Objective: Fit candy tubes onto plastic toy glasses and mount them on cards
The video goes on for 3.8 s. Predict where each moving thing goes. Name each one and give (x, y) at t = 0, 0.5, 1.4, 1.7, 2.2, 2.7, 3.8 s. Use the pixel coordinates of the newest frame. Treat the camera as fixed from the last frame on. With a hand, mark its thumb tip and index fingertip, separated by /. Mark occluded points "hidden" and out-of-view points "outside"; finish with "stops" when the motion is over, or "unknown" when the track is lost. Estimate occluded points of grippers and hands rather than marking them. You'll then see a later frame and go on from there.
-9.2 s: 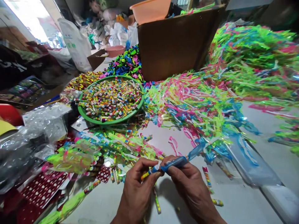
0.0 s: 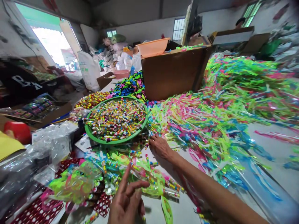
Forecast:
pink plastic toy glasses: hidden hidden hidden hidden hidden (166, 142) (196, 182)
handful of candy tubes: hidden (157, 176) (158, 158) (158, 152) (150, 158) (140, 166) (147, 190)
left hand: (139, 184)/(128, 166) (157, 174)/(156, 168) (151, 157)/(152, 161) (160, 151)/(163, 153) unknown
right hand: (153, 143)/(150, 145) (164, 172)/(161, 169) (165, 160)/(162, 160) (169, 159)/(167, 157) unknown

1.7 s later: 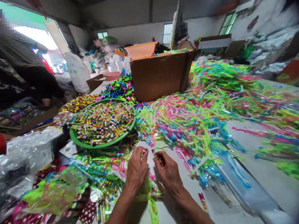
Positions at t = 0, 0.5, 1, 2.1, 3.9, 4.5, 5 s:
pink plastic toy glasses: hidden hidden (155, 143) (178, 179) (92, 177) stops
handful of candy tubes: (144, 152) (135, 159) (124, 168) (130, 192) (132, 201) (135, 182) (129, 193)

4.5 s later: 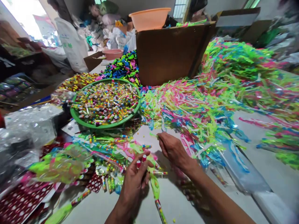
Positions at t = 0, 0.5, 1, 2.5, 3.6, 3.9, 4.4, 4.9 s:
blue plastic toy glasses: hidden hidden hidden hidden (179, 138) (175, 143) (178, 146) (175, 151)
handful of candy tubes: (141, 161) (136, 171) (142, 171) hidden (118, 171) (127, 176) (148, 154) (145, 156)
left hand: (150, 160)/(149, 153) (142, 170)/(144, 164) (147, 170)/(150, 168) unknown
right hand: (160, 140)/(157, 141) (158, 170)/(145, 168) (162, 170)/(152, 169) (169, 137)/(165, 133) (164, 139)/(163, 146) (160, 144)/(161, 150) (166, 145)/(161, 144) (163, 152)/(158, 149)

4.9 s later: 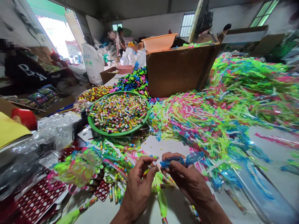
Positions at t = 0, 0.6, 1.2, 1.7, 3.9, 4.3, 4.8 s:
blue plastic toy glasses: (182, 161) (185, 167) (199, 186) (195, 186) hidden (110, 153) (94, 149)
handful of candy tubes: (152, 165) (150, 179) (159, 181) (154, 187) hidden (117, 168) (120, 152)
left hand: (158, 166)/(157, 162) (163, 177)/(161, 174) (170, 184)/(166, 179) (168, 187)/(165, 185) unknown
right hand: (171, 162)/(166, 158) (166, 171)/(163, 171) (175, 182)/(172, 180) (172, 183)/(169, 183) unknown

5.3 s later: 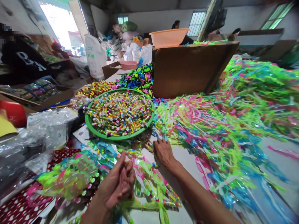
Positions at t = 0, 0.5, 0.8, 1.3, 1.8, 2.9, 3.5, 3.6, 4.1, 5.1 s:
bunch of candy tubes: hidden hidden hidden outside outside (152, 198) (153, 206) (159, 208) (160, 193) (150, 197)
left hand: (127, 153)/(130, 169) (128, 167)/(147, 168) (164, 196)/(164, 188) outside outside (164, 197)/(165, 197) (167, 207)/(166, 196) (166, 206)/(171, 202) (172, 196)/(168, 181) (159, 188)/(161, 198)
right hand: (155, 146)/(155, 147) (170, 167)/(169, 167) (181, 169)/(176, 167) outside/(176, 222) outside (174, 200)/(169, 200) (180, 202)/(174, 204) (179, 204)/(175, 205) (177, 176)/(172, 173) (167, 150)/(167, 151)

